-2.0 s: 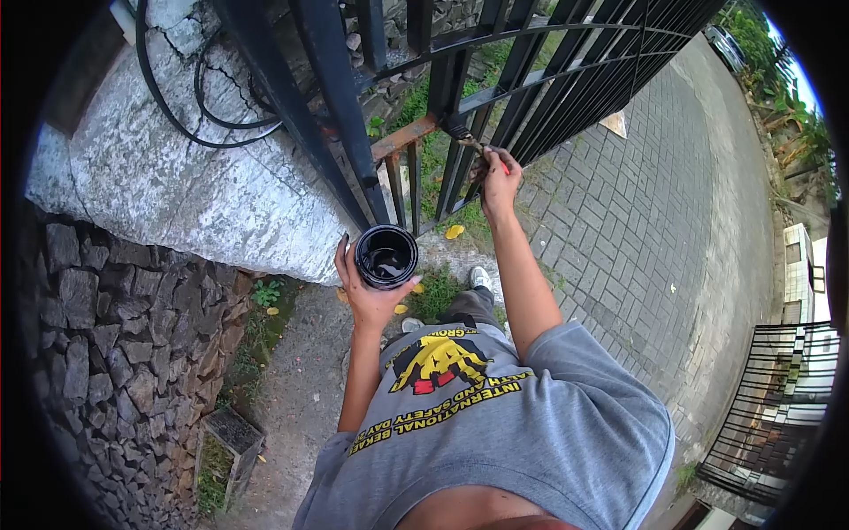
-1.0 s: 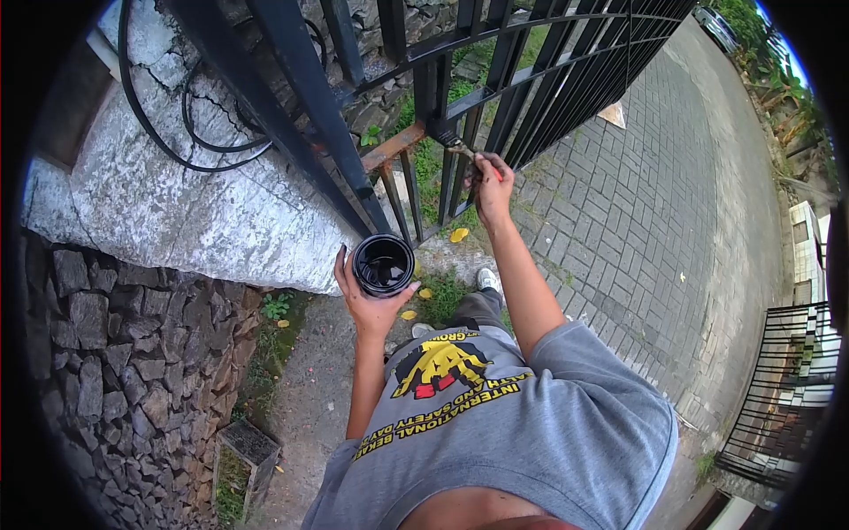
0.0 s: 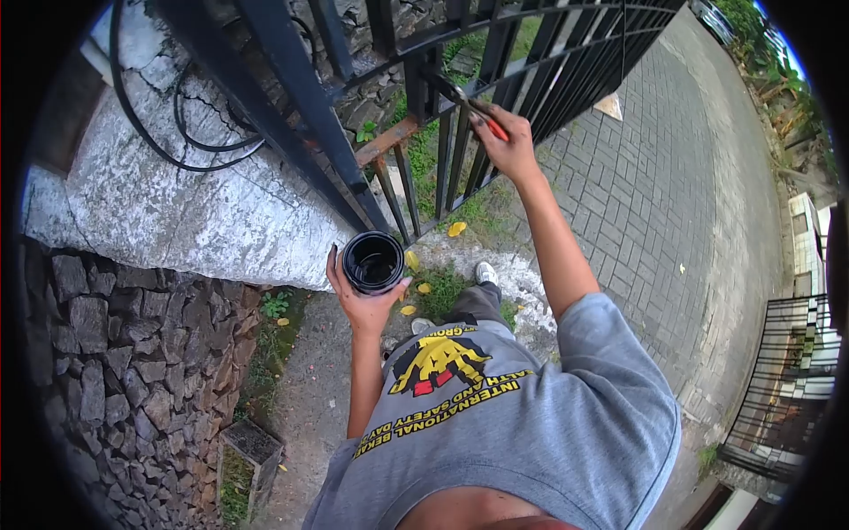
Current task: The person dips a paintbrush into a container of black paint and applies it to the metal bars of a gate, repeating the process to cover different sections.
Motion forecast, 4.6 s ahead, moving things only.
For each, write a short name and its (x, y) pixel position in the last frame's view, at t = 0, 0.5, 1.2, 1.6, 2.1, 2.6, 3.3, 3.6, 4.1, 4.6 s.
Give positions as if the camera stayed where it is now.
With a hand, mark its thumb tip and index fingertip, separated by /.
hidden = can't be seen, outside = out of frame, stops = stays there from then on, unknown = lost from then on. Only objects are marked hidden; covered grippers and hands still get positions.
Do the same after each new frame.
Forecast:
small can of black paint: (373, 262) (390, 254) (385, 253) (380, 259) (382, 258) (384, 265) (372, 272) (368, 272) (363, 270) (364, 265)
paintbrush with orange handle: (470, 106) (446, 114) (446, 84) (440, 99) (457, 97) (458, 99) (471, 147) (450, 154) stops
left hand: (406, 279)/(344, 249) (420, 274)/(361, 237) (419, 271)/(358, 239) (414, 276)/(351, 245) (416, 276)/(355, 245) (418, 283)/(355, 252) (407, 287)/(340, 259) (402, 288)/(335, 259) (398, 286)/(333, 256) (397, 281)/(334, 252)
right hand: (473, 118)/(473, 105) (448, 123)/(445, 116) (436, 89)/(442, 88) (435, 104)/(438, 97) (446, 100)/(451, 94) (449, 106)/(453, 98) (468, 148)/(465, 148) (458, 152)/(452, 154) (450, 156)/(446, 160) (448, 161)/(447, 157)

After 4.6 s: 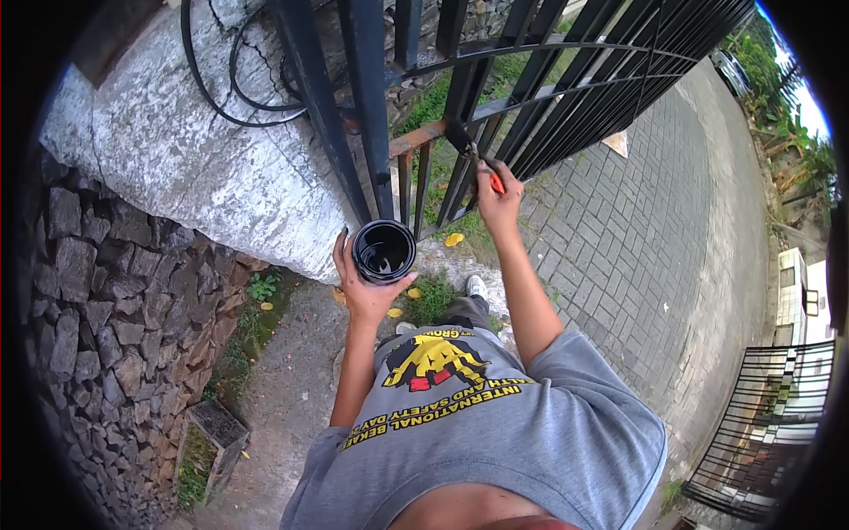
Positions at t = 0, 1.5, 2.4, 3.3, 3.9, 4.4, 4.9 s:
small can of black paint: (383, 252) (378, 254) (378, 241) (371, 242) (376, 244) (372, 244) (367, 245)
paintbrush with orange handle: (478, 159) (403, 249) (492, 155) (473, 131) (469, 104) (474, 111) (465, 99)
left hand: (413, 273)/(356, 234) (403, 276)/(350, 234) (407, 261)/(352, 224) (397, 261)/(341, 228) (401, 263)/(346, 228) (399, 263)/(343, 229) (396, 264)/(337, 232)
right hand: (480, 166)/(479, 163) (403, 262)/(395, 249) (497, 160)/(494, 157) (467, 137)/(473, 123) (465, 115)/(468, 100) (469, 126)/(476, 109) (465, 114)/(471, 97)

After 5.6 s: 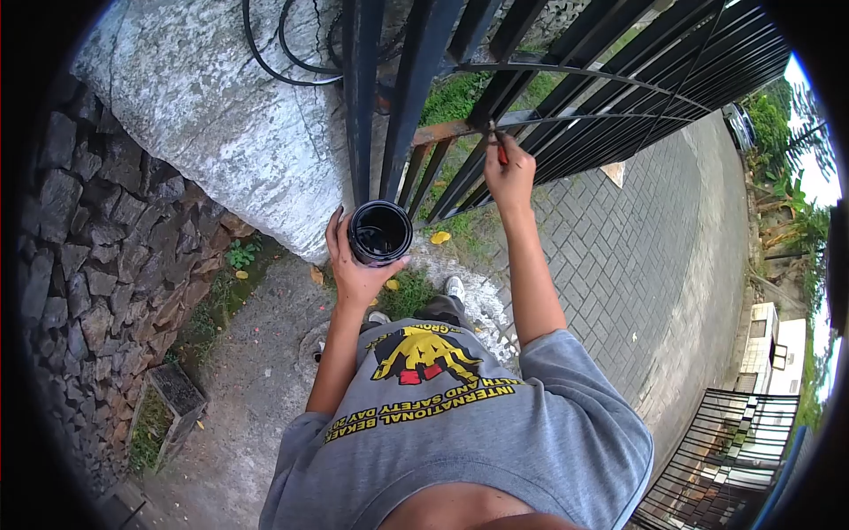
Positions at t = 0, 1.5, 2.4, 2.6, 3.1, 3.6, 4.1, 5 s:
small can of black paint: (379, 233) (373, 240) (378, 244) (369, 248) (375, 243) stops
paintbrush with orange handle: (496, 136) (490, 111) (487, 114) (489, 112) (490, 135) (512, 112) (504, 136) (475, 135)
left hand: (403, 257)/(351, 213) (398, 262)/(343, 220) (404, 267)/(349, 224) (397, 269)/(341, 230) (401, 265)/(347, 224) stops
right hand: (491, 141)/(496, 134) (479, 113)/(486, 106) (484, 116)/(496, 117) (485, 119)/(490, 114) (491, 135)/(495, 129) (503, 132)/(509, 119) (498, 151)/(504, 142) (476, 142)/(480, 132)

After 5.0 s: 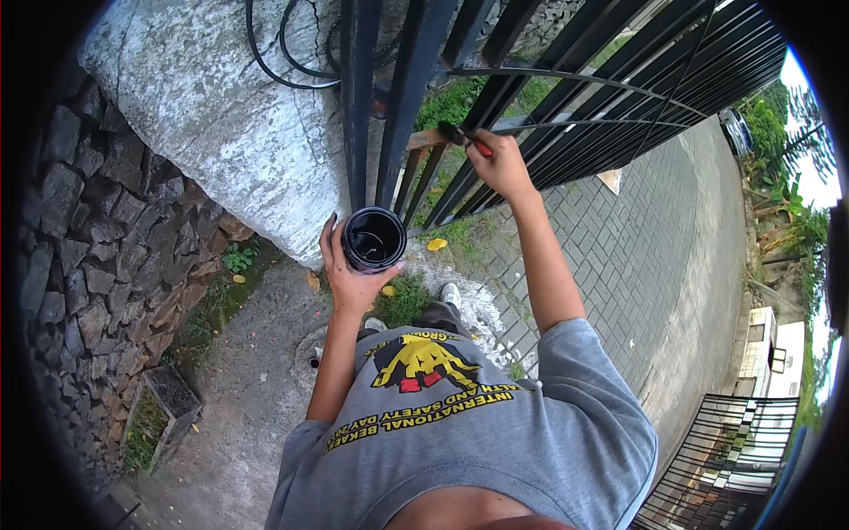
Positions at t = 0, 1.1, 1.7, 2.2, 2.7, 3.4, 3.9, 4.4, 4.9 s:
small can of black paint: (374, 240) (392, 246) (449, 241) (503, 247) (529, 258) (600, 276) (597, 241) (583, 189) (591, 170)
paintbrush with orange handle: (468, 139) (478, 159) (531, 206) (573, 255) (587, 261) (635, 288) (626, 254) (609, 199) (626, 171)
left hand: (398, 262)/(345, 220) (417, 272)/(367, 225) (463, 272)/(430, 211) (508, 278)/(482, 208) (535, 286)/(507, 221) (596, 296)/(598, 256) (595, 263)/(595, 222) (581, 213)/(570, 163) (593, 188)/(586, 152)
right hand: (470, 146)/(473, 136) (476, 168)/(478, 161) (542, 218)/(534, 211) (586, 280)/(581, 267) (604, 278)/(588, 265) (648, 301)/(637, 290) (633, 259)/(627, 252) (614, 205)/(609, 197) (630, 175)/(627, 170)

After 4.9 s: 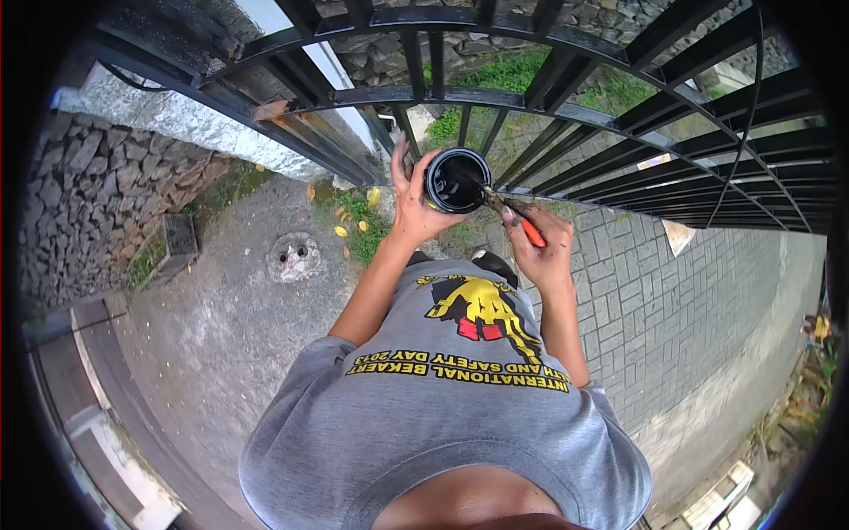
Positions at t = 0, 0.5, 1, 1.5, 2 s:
small can of black paint: (456, 182) (495, 197) (487, 214) (472, 234) (468, 232)
paintbrush with orange handle: (501, 207) (514, 201) (523, 241) (508, 240) (504, 241)
left hand: (464, 211)/(438, 151) (502, 204)/(479, 169) (498, 236)/(460, 194) (486, 254)/(450, 217) (483, 253)/(444, 214)
right hand: (503, 216)/(507, 205) (510, 205)/(520, 202) (526, 248)/(524, 235) (511, 245)/(511, 242) (510, 247)/(509, 240)

